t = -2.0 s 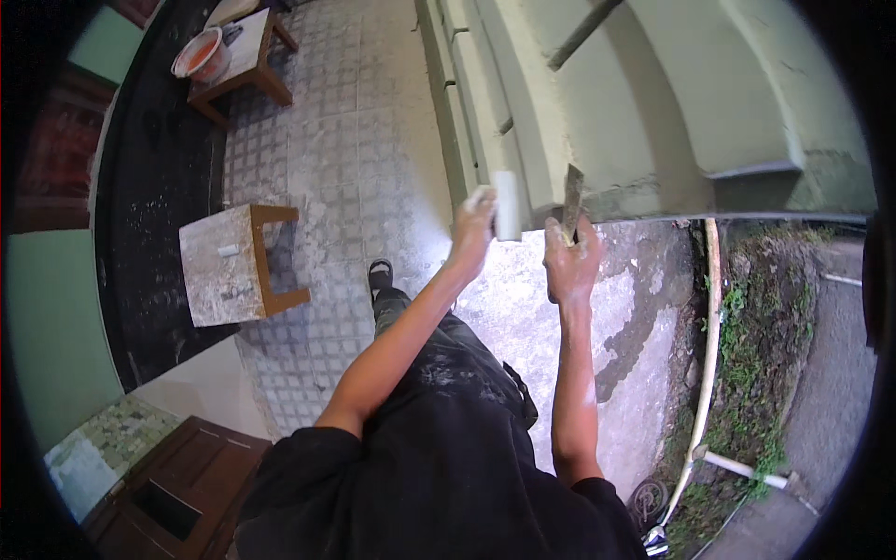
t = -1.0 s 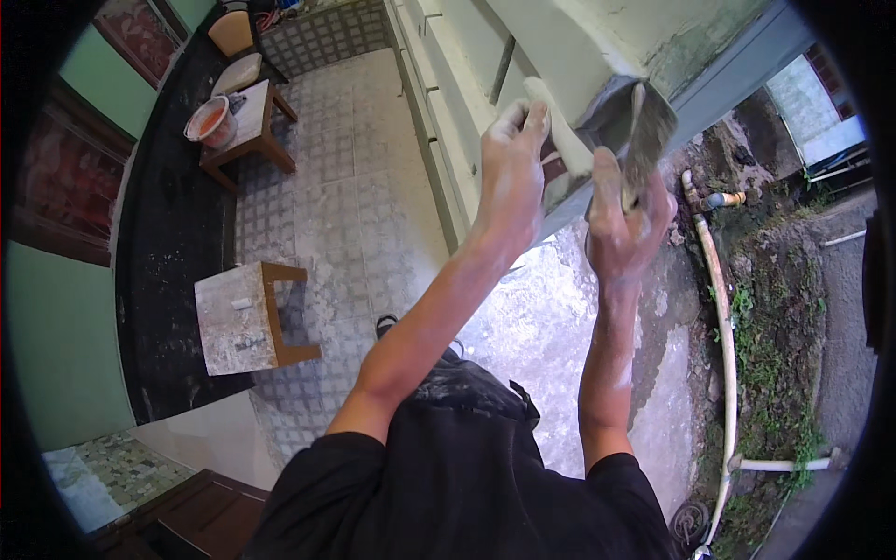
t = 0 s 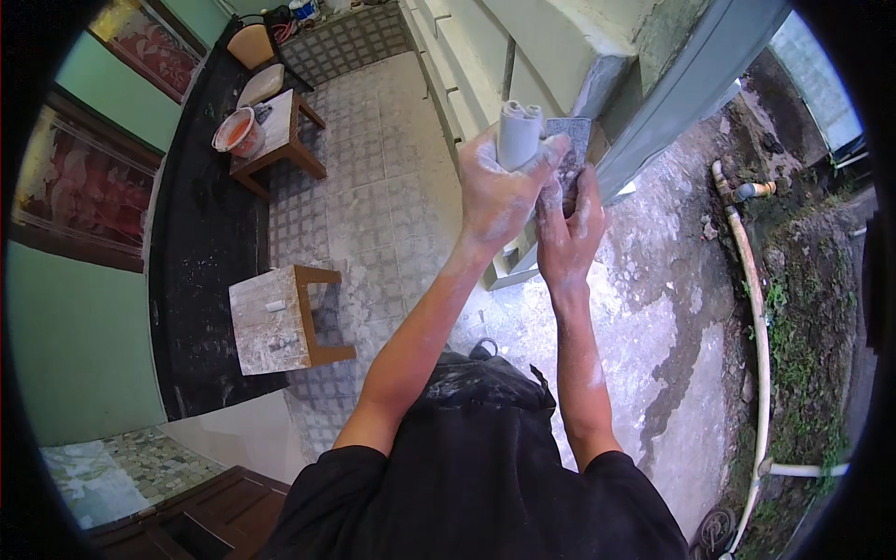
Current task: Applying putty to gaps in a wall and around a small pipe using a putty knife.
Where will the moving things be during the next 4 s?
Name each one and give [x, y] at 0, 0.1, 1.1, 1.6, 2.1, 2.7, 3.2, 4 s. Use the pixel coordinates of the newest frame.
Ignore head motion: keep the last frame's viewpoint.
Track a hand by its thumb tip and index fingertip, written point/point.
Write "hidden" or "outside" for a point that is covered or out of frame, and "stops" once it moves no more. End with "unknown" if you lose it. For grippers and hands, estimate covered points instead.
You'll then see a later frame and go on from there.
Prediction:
rolled white sandpaper: [518, 137] [516, 134] [521, 147] [522, 148] [526, 147] [522, 155] stops
right hand: [542, 175]/[558, 182] [542, 173]/[557, 179] [562, 185]/[537, 176] [559, 187]/[537, 177] [559, 179]/[533, 172] [562, 182]/[534, 196] [558, 184]/[535, 182] [560, 183]/[535, 183]

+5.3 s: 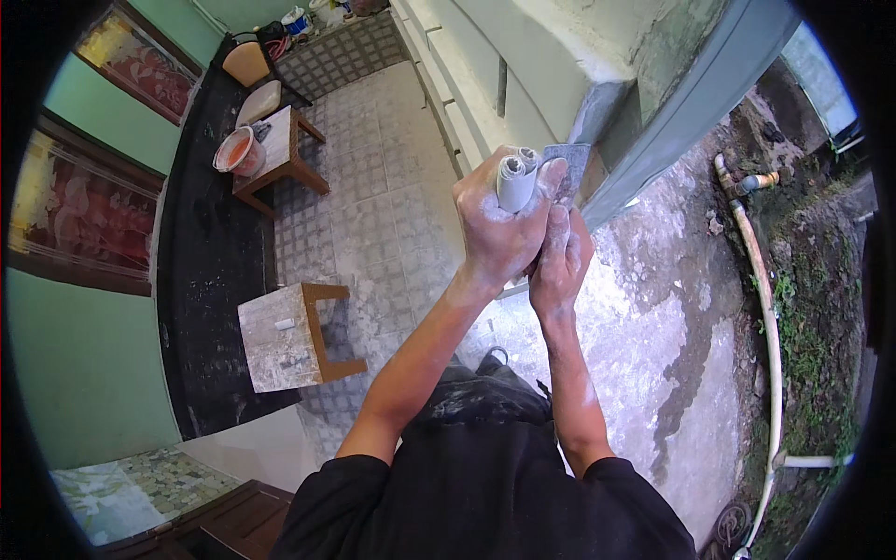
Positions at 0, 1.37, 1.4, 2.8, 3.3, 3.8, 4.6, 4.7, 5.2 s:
metal putty knife: [567, 193] [567, 216] [570, 211] [553, 187] [559, 198] [563, 196] [570, 194] [558, 190] [568, 182]
rolled white sandpaper: [515, 181] [453, 110] [474, 97] [516, 88] [521, 89] [521, 98] [529, 93] [518, 101] [521, 91]
left hand: [553, 170]/[537, 173] [494, 88]/[493, 48] [495, 74]/[501, 17] [542, 89]/[546, 15] [548, 93]/[551, 47] [517, 94]/[565, 27] [528, 91]/[566, 19] [519, 94]/[558, 24] [518, 93]/[564, 22]
right hand: [557, 208]/[534, 207] [567, 221]/[543, 242] [568, 222]/[548, 250] [555, 203]/[538, 236] [558, 211]/[540, 243] unknown

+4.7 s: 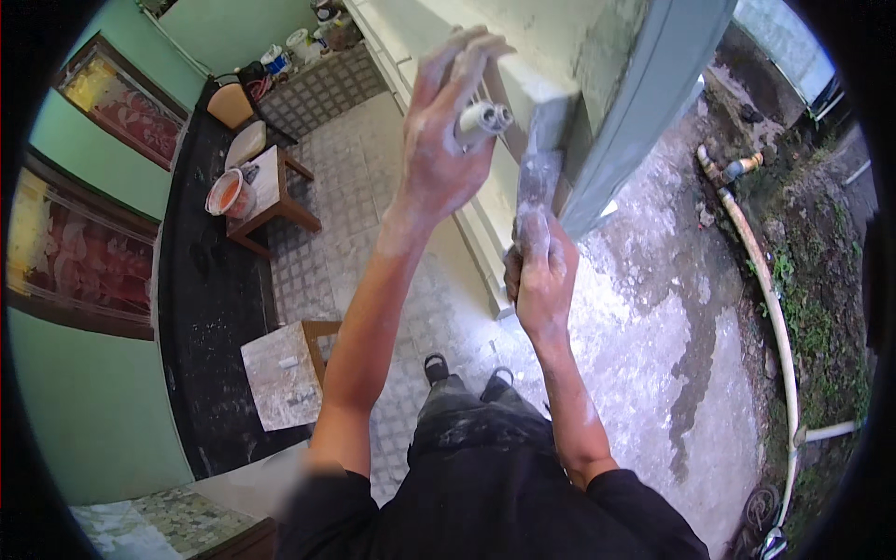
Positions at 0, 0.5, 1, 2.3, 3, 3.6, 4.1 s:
metal putty knife: [533, 203] [543, 194] [543, 198] [542, 210] [539, 206] [590, 269] [590, 273]
rolled white sandpaper: [482, 122] [484, 111] [486, 111] [489, 117] [489, 114] [482, 172] [550, 107]
left hand: [483, 114]/[509, 40] [483, 113]/[515, 36] [489, 107]/[517, 35] [485, 111]/[511, 35] [519, 96]/[498, 30] [526, 203]/[473, 152] [525, 138]/[527, 113]
right hand: [536, 214]/[515, 247] [543, 213]/[524, 237] [535, 217]/[514, 238] [539, 220]/[512, 234] [532, 216]/[510, 238] [599, 271]/[574, 278] [594, 280]/[570, 288]

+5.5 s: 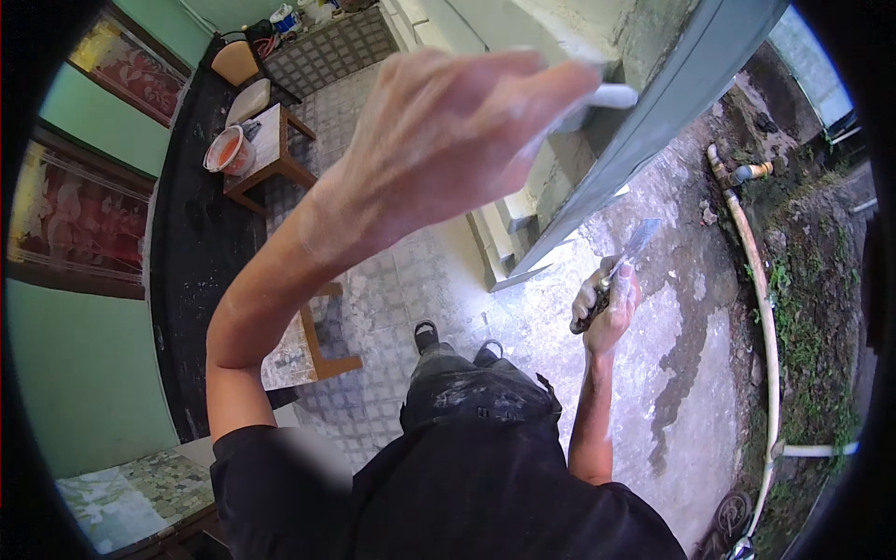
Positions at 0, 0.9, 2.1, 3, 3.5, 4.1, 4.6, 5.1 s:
metal putty knife: [617, 267] [592, 287] [524, 268] [520, 243] stops
rolled white sandpaper: [595, 98] [480, 253] [469, 187] [478, 190] [483, 188] stops
left hand: [544, 122]/[569, 107] [481, 257]/[476, 254] [491, 189]/[495, 198] [501, 190]/[512, 189] [502, 190]/[516, 191] [509, 193]/[513, 201] [507, 190]/[516, 192] [505, 191]/[515, 194]
right hand: [625, 267]/[599, 274] [602, 281]/[581, 292] [519, 275]/[519, 280] [515, 251]/[513, 254] [516, 253]/[515, 259] stops

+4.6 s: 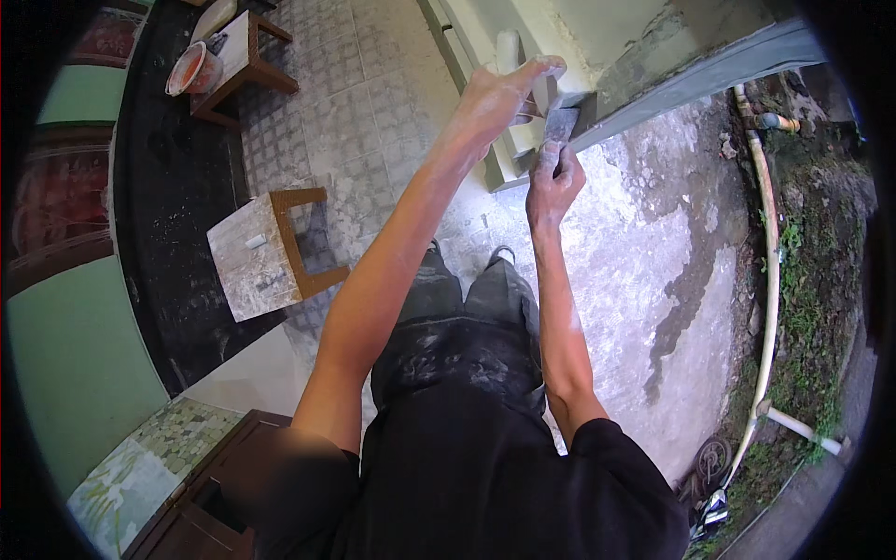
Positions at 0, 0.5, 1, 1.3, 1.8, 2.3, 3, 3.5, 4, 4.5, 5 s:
metal putty knife: [557, 136] [554, 140] [550, 144] [550, 146] [547, 139] [546, 135] [542, 125] [545, 130] [544, 139] [552, 121] [553, 181]
rolled white sandpaper: [508, 55] [506, 54] [508, 58] [508, 65] [507, 58] [506, 58] [505, 51] [506, 55] [505, 55] [502, 53] [494, 106]
left hand: [544, 63]/[551, 71] [539, 65]/[549, 73] [539, 62]/[555, 72] [542, 68]/[548, 73] [536, 67]/[544, 76] [536, 67]/[546, 73] [535, 59]/[541, 65] [534, 64]/[542, 69] [533, 65]/[542, 71] [529, 71]/[540, 78] [498, 112]/[484, 110]
right hand: [546, 148]/[542, 159] [546, 149]/[542, 160] [544, 149]/[539, 162] [541, 150]/[533, 161] [539, 145]/[533, 150] [539, 139]/[533, 156] [532, 137]/[527, 142] [539, 137]/[532, 152] [535, 149]/[530, 158] [543, 138]/[536, 139] [546, 188]/[540, 195]

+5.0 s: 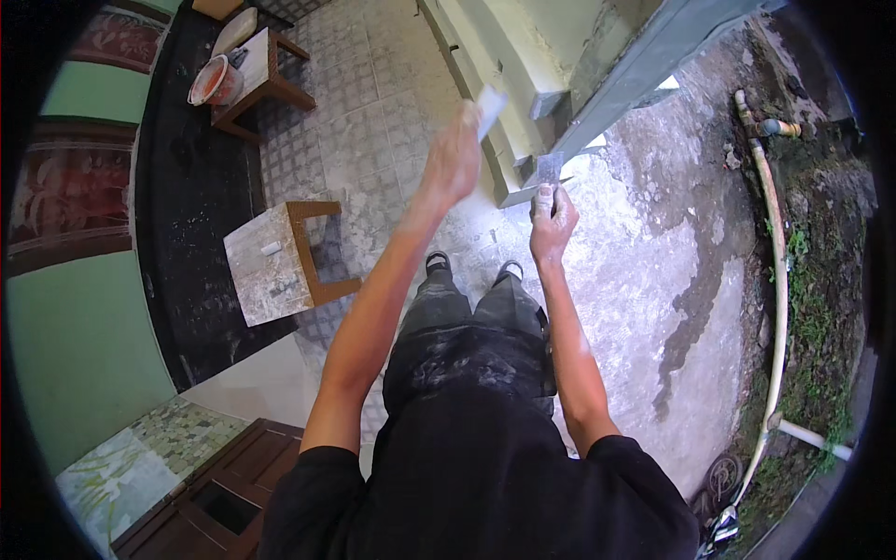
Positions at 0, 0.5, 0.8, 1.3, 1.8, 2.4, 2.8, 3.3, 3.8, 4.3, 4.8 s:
metal putty knife: [547, 182] [549, 204] [549, 206] [661, 87] [600, 97] [602, 97] [622, 135] [549, 178] [586, 178] [618, 131] [608, 130]
rolled white sandpaper: [486, 112] [538, 112] [540, 113] [545, 109] [538, 113] [521, 120] [478, 139] [509, 133] [518, 108] [497, 117] [488, 120]
left hand: [489, 116]/[478, 117] [512, 122]/[523, 112] [509, 124]/[526, 114] [515, 126]/[530, 114] [516, 128]/[530, 118] [502, 142]/[516, 131] [486, 146]/[476, 154] [529, 139]/[527, 160] [538, 125]/[539, 140] [522, 118]/[540, 130] [508, 119]/[532, 114]
right hand: [541, 188]/[536, 197] [542, 210]/[537, 224] [546, 212]/[539, 228] [584, 63]/[682, 52] [562, 86]/[658, 62] [560, 89]/[651, 59] [569, 131]/[632, 108] [535, 187]/[557, 151] [574, 231]/[599, 174] [590, 113]/[596, 115] [575, 106]/[586, 108]

